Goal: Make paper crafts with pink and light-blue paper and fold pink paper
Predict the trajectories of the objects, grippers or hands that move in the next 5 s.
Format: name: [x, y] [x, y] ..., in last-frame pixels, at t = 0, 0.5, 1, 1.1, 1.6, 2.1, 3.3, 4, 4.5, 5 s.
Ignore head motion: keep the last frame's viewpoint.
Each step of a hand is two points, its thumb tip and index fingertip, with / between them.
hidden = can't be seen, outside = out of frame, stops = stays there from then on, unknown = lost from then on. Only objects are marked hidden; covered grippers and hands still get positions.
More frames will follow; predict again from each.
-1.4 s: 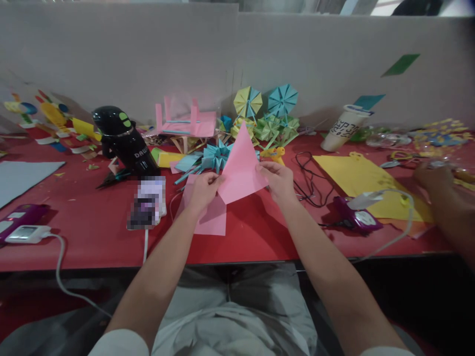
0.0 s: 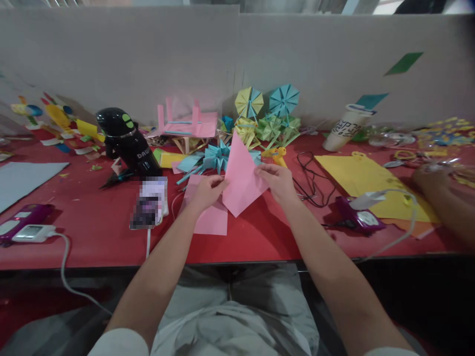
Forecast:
folded pink paper sheet: [242, 180] [239, 184] [239, 187] [239, 188] [240, 192] [238, 193] [237, 199] [236, 204] [236, 205] [234, 196]
left hand: [230, 181]/[224, 190] [230, 180]/[225, 186] [230, 181]/[223, 186] [231, 182]/[224, 186] [229, 181]/[224, 183] [223, 175]/[221, 181] [215, 171]/[214, 172] [210, 166]/[208, 163] [204, 163]/[204, 169] [209, 163]/[212, 169]
right hand: [254, 170]/[256, 169] [251, 174]/[252, 172] [248, 176]/[251, 174] [248, 177]/[251, 175] [248, 178]/[250, 177] [247, 180]/[248, 179] [243, 185]/[244, 183] [242, 190]/[242, 188] [242, 191]/[242, 189] [244, 184]/[246, 182]

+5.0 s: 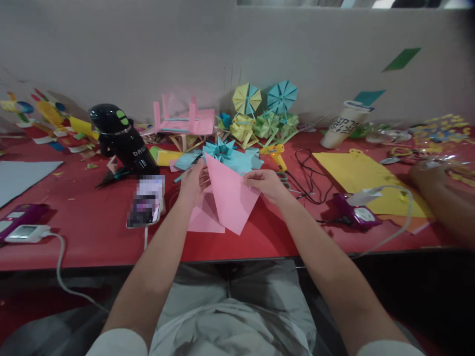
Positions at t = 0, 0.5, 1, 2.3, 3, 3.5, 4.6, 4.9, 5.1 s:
folded pink paper sheet: [232, 194] [228, 181] [236, 196] [225, 206] [216, 194] [222, 204] [241, 170] [239, 167] [242, 149]
left hand: [206, 161]/[209, 166] [214, 176]/[214, 177] [219, 183]/[224, 181] [227, 186]/[230, 190] [208, 180]/[213, 182] [223, 182]/[225, 184] [207, 180]/[206, 182] [212, 169]/[208, 170] [213, 162]/[222, 169]
right hand: [242, 182]/[243, 180] [243, 179]/[247, 176] [238, 186]/[239, 179] [240, 188]/[235, 189] [252, 182]/[250, 185] [237, 180]/[234, 183] [275, 156]/[271, 157] [267, 158]/[266, 158] [260, 174]/[257, 170]

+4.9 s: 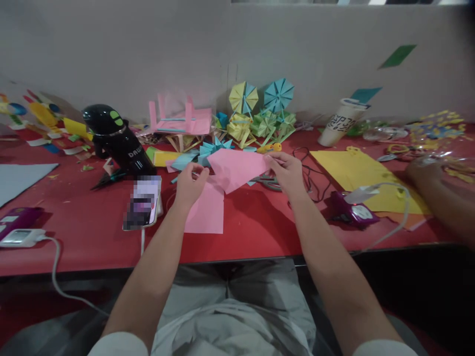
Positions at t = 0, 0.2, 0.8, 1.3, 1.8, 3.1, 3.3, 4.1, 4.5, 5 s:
folded pink paper sheet: [236, 167] [238, 149] [228, 175] [232, 180] [233, 198] [232, 183] [234, 181] [233, 184] stops
left hand: [209, 169]/[205, 170] [210, 162]/[219, 170] [223, 180]/[220, 172] [214, 177]/[211, 170] [224, 181]/[221, 190] [230, 179]/[226, 178] [231, 180]/[226, 179] [223, 174]/[220, 178] [221, 170]/[220, 172] [221, 171]/[220, 171]
right hand: [264, 157]/[263, 157] [257, 174]/[254, 170] [246, 176]/[246, 180] [241, 181]/[241, 178] [242, 189]/[241, 188] [240, 176]/[240, 175] [239, 176]/[241, 178] stops

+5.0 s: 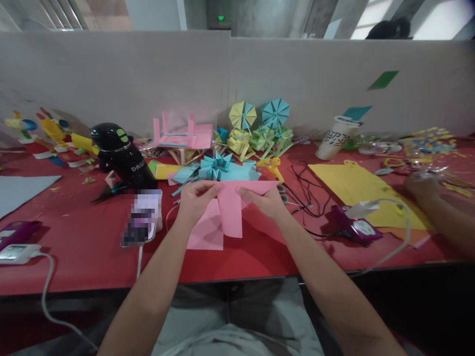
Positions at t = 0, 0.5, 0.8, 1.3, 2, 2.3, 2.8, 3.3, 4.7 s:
folded pink paper sheet: [235, 201] [234, 203] [234, 203] [233, 203] [237, 196] [237, 194] [240, 188] [242, 184] [240, 217]
left hand: [222, 186]/[221, 186] [220, 184]/[219, 189] [220, 184]/[220, 188] [221, 183]/[221, 188] [230, 188]/[225, 199] [232, 189]/[225, 201] [236, 193]/[227, 202] [234, 197]/[229, 200] [222, 201]/[224, 204]
right hand: [238, 190]/[240, 194] [237, 190]/[240, 194] [236, 189]/[239, 190] [237, 189]/[239, 186] [241, 184]/[244, 187] [242, 182]/[246, 187] [247, 178]/[249, 182] [251, 175]/[252, 178] [238, 198]/[237, 195]

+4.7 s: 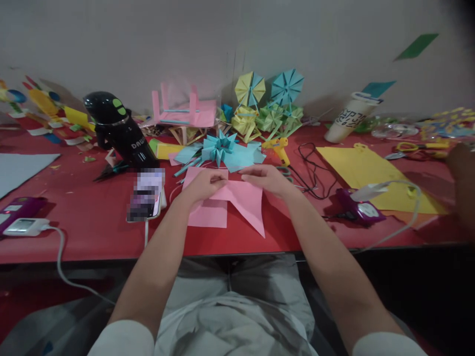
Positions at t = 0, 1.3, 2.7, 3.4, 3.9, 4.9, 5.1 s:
folded pink paper sheet: [243, 198] [228, 188] [243, 178] [238, 182] [246, 202] [239, 189] [239, 195]
left hand: [225, 182]/[227, 185] [209, 172]/[212, 174] [209, 170]/[211, 171] [216, 161]/[214, 158] [233, 182]/[235, 182] [219, 171]/[222, 170] [226, 176]/[228, 176]
right hand: [242, 178]/[240, 176] [251, 181]/[252, 184] [251, 165]/[246, 169] [247, 173]/[246, 167] [239, 185]/[240, 189] [242, 176]/[242, 180] [238, 180]/[236, 184]

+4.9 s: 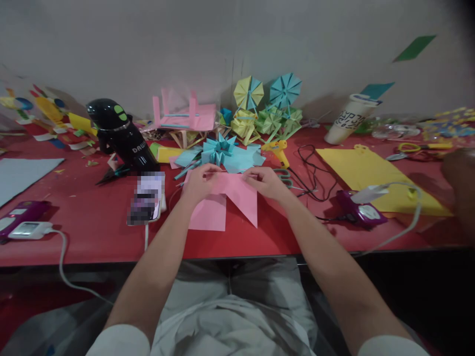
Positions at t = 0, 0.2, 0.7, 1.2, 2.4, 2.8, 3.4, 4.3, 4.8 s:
folded pink paper sheet: [238, 192] [238, 198] [243, 190] [243, 167] [232, 200] [232, 200] [231, 202] [226, 206] [230, 203]
left hand: [219, 174]/[222, 173] [225, 179]/[228, 179] [218, 181]/[218, 182] [224, 175]/[225, 170] [222, 191]/[228, 184] [224, 192]/[231, 185] [227, 187]/[232, 183] stops
right hand: [242, 178]/[242, 183] [238, 183]/[236, 186] [245, 177]/[242, 181] [254, 165]/[255, 161] [242, 185]/[242, 179] [244, 180]/[243, 177] [243, 180]/[244, 183] [240, 176]/[243, 178] [244, 185]/[245, 182]

